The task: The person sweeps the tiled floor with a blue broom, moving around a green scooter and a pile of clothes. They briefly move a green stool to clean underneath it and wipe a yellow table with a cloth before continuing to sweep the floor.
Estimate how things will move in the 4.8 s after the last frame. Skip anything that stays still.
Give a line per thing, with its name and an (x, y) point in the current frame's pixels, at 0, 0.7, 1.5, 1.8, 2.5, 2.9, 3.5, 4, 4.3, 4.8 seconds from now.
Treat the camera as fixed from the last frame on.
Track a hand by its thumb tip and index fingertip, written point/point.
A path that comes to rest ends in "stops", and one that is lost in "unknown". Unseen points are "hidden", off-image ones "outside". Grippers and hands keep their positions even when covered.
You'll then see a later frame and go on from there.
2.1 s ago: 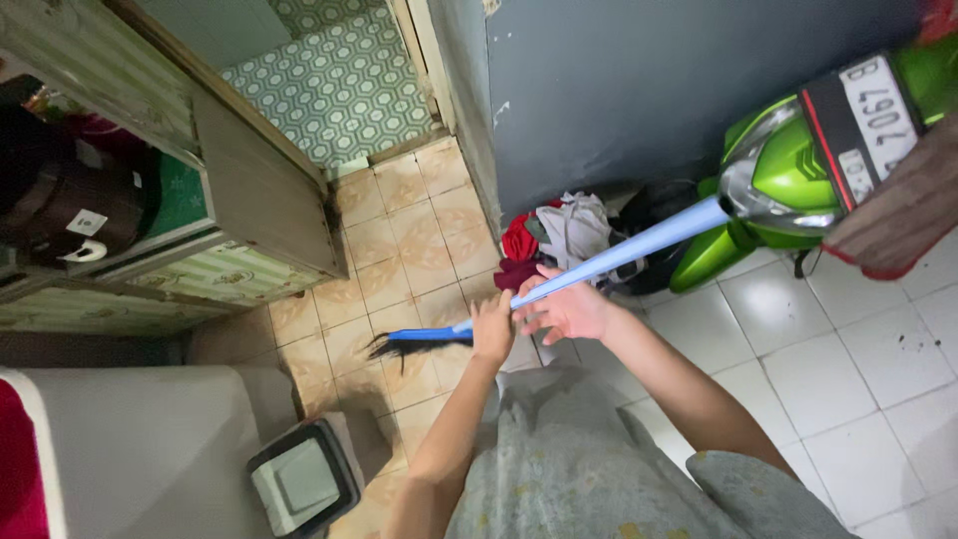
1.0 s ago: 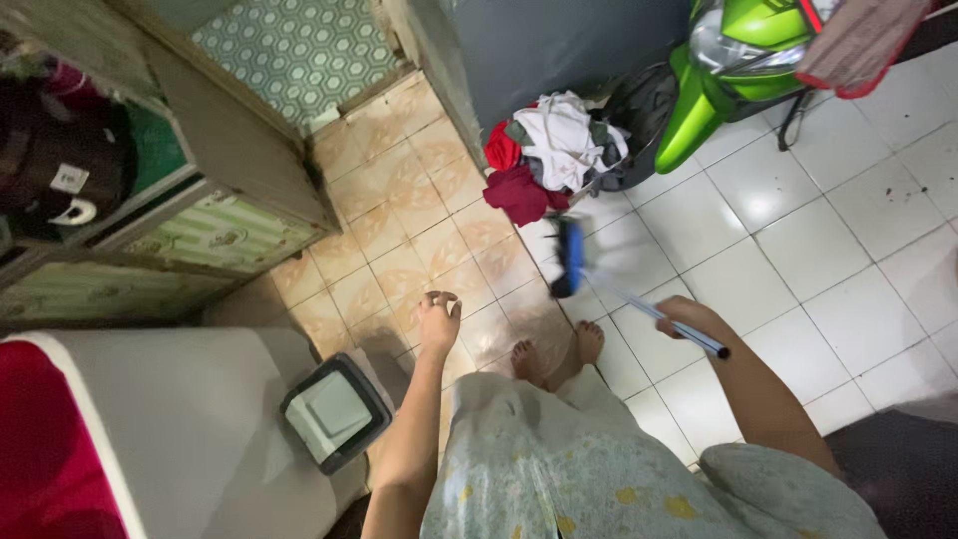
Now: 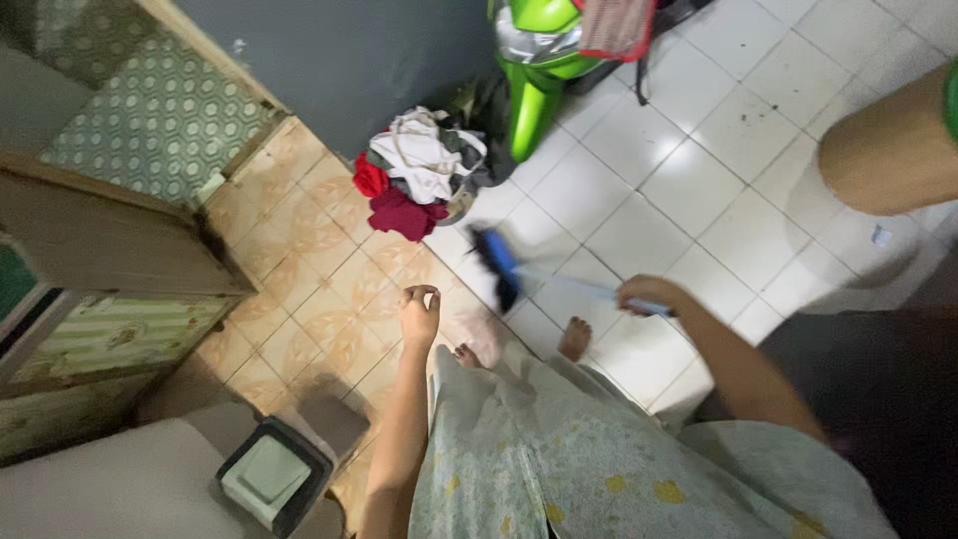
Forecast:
blue broom: (569, 286) (617, 260) (732, 170) (659, 175) (683, 71) (659, 71) (759, 44) (802, 81) (909, 58) (928, 79)
left hand: (438, 296)/(435, 293) (537, 257)/(535, 255) (591, 161)/(589, 160) (591, 138)/(589, 135) (650, 92)/(646, 91) (683, 80)/(681, 76) (742, 61)/(739, 59) (768, 60)/(763, 58) (812, 40)/(805, 41) (893, 5)/(886, 5)
right hand: (617, 298)/(617, 304) (678, 290)/(681, 292) (739, 205)/(746, 213) (712, 215)/(718, 225) (744, 96)/(740, 101) (691, 101)/(689, 107) (794, 75)/(792, 98) (886, 93)/(887, 106) outside outside

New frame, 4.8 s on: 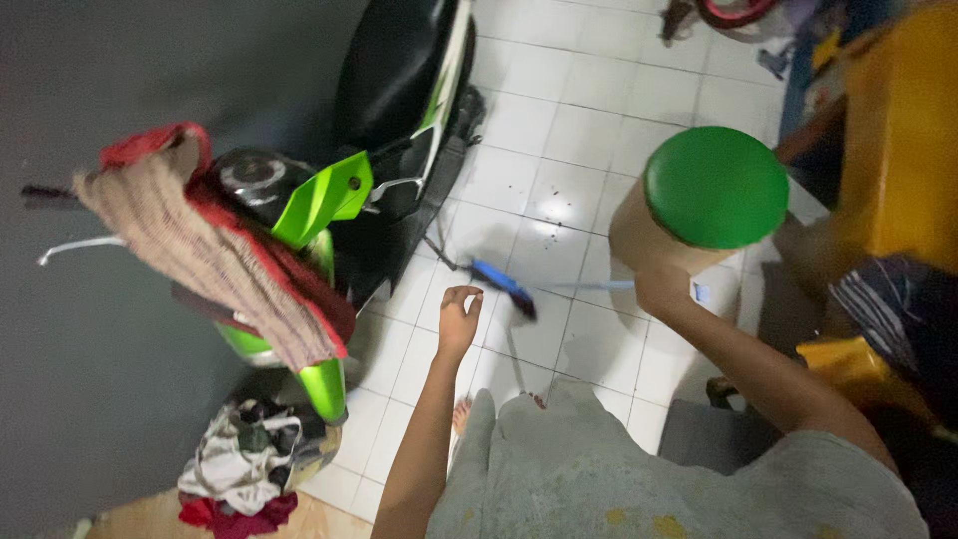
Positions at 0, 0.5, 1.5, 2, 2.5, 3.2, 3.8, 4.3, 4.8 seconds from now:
blue broom: (576, 284) (580, 249) (626, 393) (636, 334) (709, 365) (826, 264) (801, 260) (841, 277) (768, 293)
left hand: (480, 296)/(479, 292) (513, 236)/(514, 234) (590, 262)/(593, 259) (630, 243)/(631, 243) (670, 237)/(671, 237) (745, 147)/(747, 147) (742, 140)/(745, 140) (756, 167)/(760, 166) (741, 161)/(742, 162)
right hand: (645, 288)/(647, 291) (631, 284)/(628, 289) (589, 433)/(588, 442) (656, 399)/(650, 411) (673, 398)/(672, 408) (793, 298)/(788, 305) (772, 300)/(765, 305) (818, 332)/(824, 328) (710, 305)/(720, 318)

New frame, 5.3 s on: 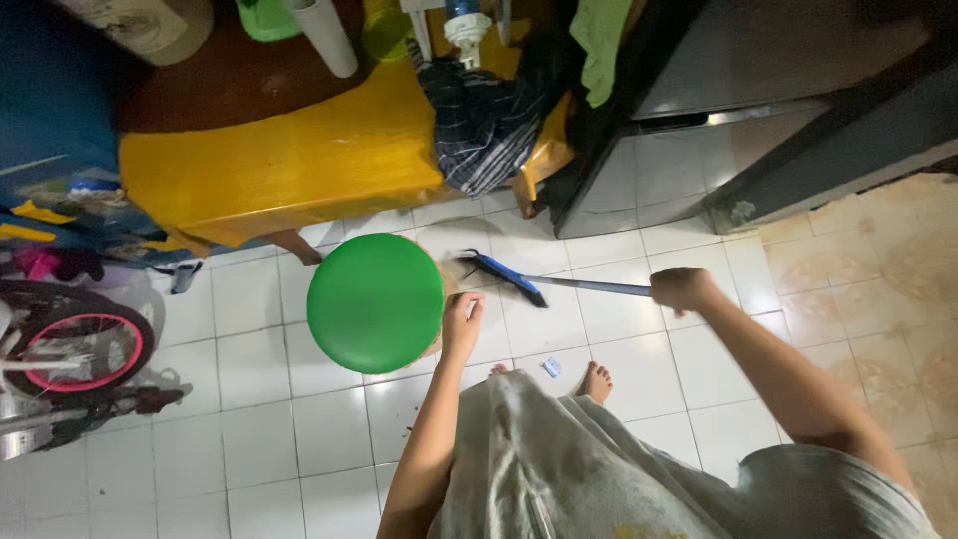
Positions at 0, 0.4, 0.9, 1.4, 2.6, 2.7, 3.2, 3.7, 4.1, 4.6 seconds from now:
blue broom: (584, 284) (610, 275) (593, 197) (567, 159) (591, 195) (587, 170) (560, 164) (556, 161) (574, 190) (576, 260)
left hand: (482, 301)/(479, 297) (501, 291)/(499, 288) (502, 273)/(500, 270) (480, 249)/(478, 248) (485, 260)/(483, 259) (481, 260)/(479, 258) (453, 257)/(449, 255) (462, 258)/(460, 254) (483, 252)/(481, 249) (485, 280)/(484, 277)
right hand: (656, 294)/(663, 299) (690, 271)/(690, 276) (638, 205)/(638, 207) (581, 169)/(584, 167) (637, 187)/(637, 188) (627, 173)/(627, 174) (575, 170)/(575, 174) (567, 150)/(571, 149) (594, 227)/(592, 218) (625, 261)/(626, 264)

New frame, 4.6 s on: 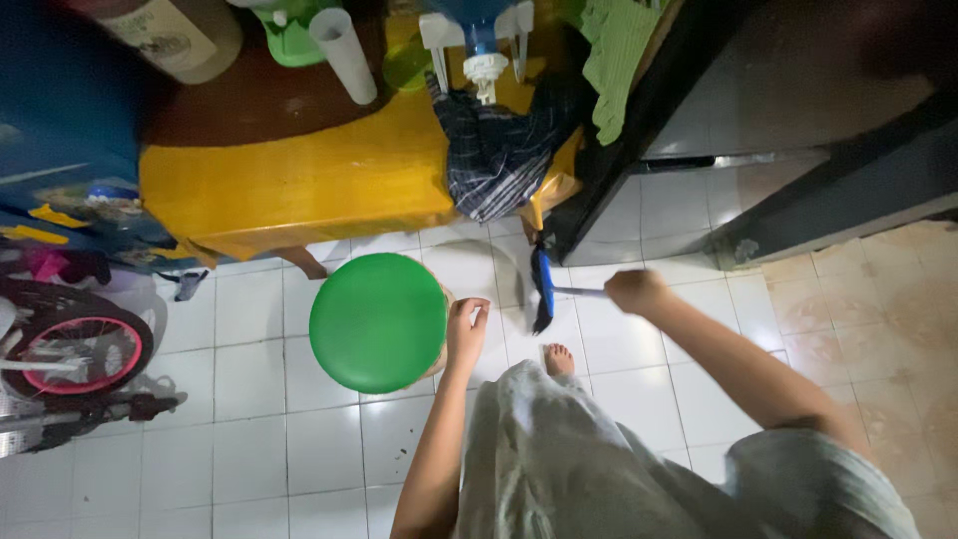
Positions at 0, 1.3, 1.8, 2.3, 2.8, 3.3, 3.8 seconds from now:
blue broom: (578, 292) (440, 257) (342, 246) (388, 246) (483, 271) (526, 246) (520, 309)
left hand: (486, 308)/(486, 305) (382, 356)/(383, 351) (340, 374)/(342, 370) (364, 353)/(365, 350) (419, 340)/(417, 336) (457, 362)/(456, 358) (479, 367)/(471, 361)
right hand: (626, 296)/(627, 299) (499, 267)/(497, 260) (362, 262)/(361, 259) (442, 253)/(445, 249) (537, 274)/(539, 272) (568, 268)/(573, 267) (569, 312)/(569, 311)

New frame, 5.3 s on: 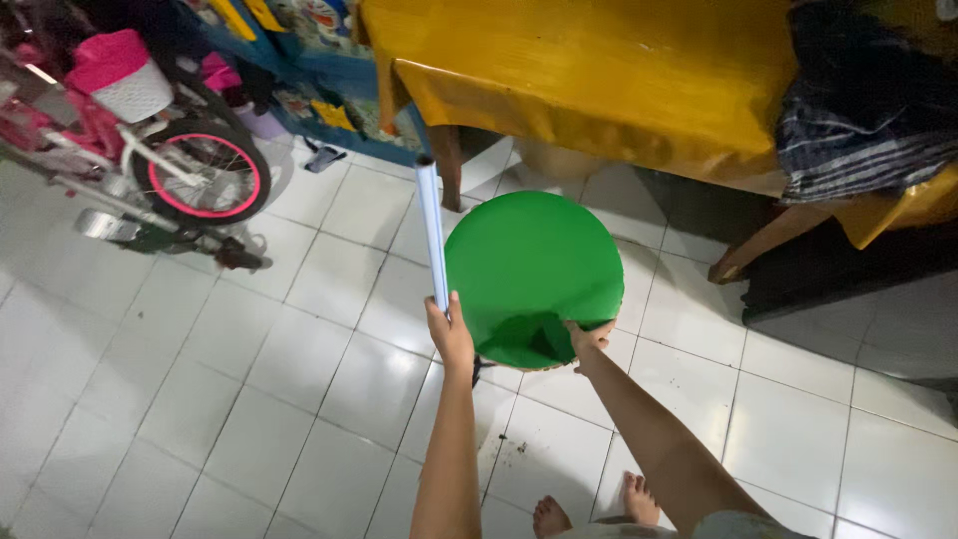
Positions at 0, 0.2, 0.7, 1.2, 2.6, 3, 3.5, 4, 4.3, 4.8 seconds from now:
blue broom: (440, 284) (469, 269) (481, 239) (519, 248) (610, 218) (616, 234) (741, 255) (843, 343) outside (863, 446)
round stool with green seat: (533, 280) (531, 277) (545, 257) (588, 249) (647, 221) stops
left hand: (453, 294)/(447, 298) (478, 304)/(467, 306) (486, 285)/(479, 288) (528, 290)/(523, 294) (605, 251)/(594, 245) (610, 261)/(597, 252) (668, 286)/(661, 283) (726, 345)/(709, 332) (692, 369)/(693, 370) (628, 399)/(623, 397)
right hand: (566, 318)/(614, 321) (571, 302)/(622, 313) (602, 244)/(644, 228) (662, 235)/(696, 214) (700, 239)/(713, 200) (688, 241)/(704, 211) (819, 262)/(792, 226) outside outside (893, 496)/(897, 500)

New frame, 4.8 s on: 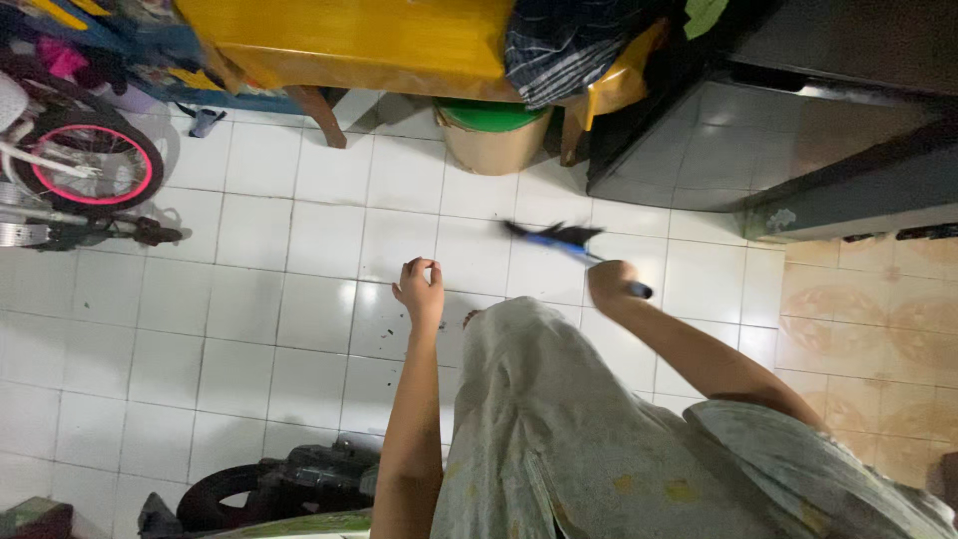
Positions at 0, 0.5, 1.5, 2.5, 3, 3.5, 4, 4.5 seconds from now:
blue broom: (591, 262) (640, 263) (519, 272) (550, 306) (629, 271) (585, 267) (618, 199) (468, 166)
left hand: (436, 267)/(434, 266) (421, 242)/(420, 243) (425, 230)/(422, 231) (466, 223)/(463, 222) (422, 240)/(418, 240) (481, 222)/(475, 223) (524, 196)/(520, 195) (507, 173)/(500, 147)
right hand: (604, 287)/(608, 288) (713, 285)/(732, 280) (563, 297)/(566, 298) (588, 349)/(591, 355) (645, 314)/(650, 317) (646, 273)/(651, 277) (634, 215)/(637, 214) (516, 170)/(515, 159)

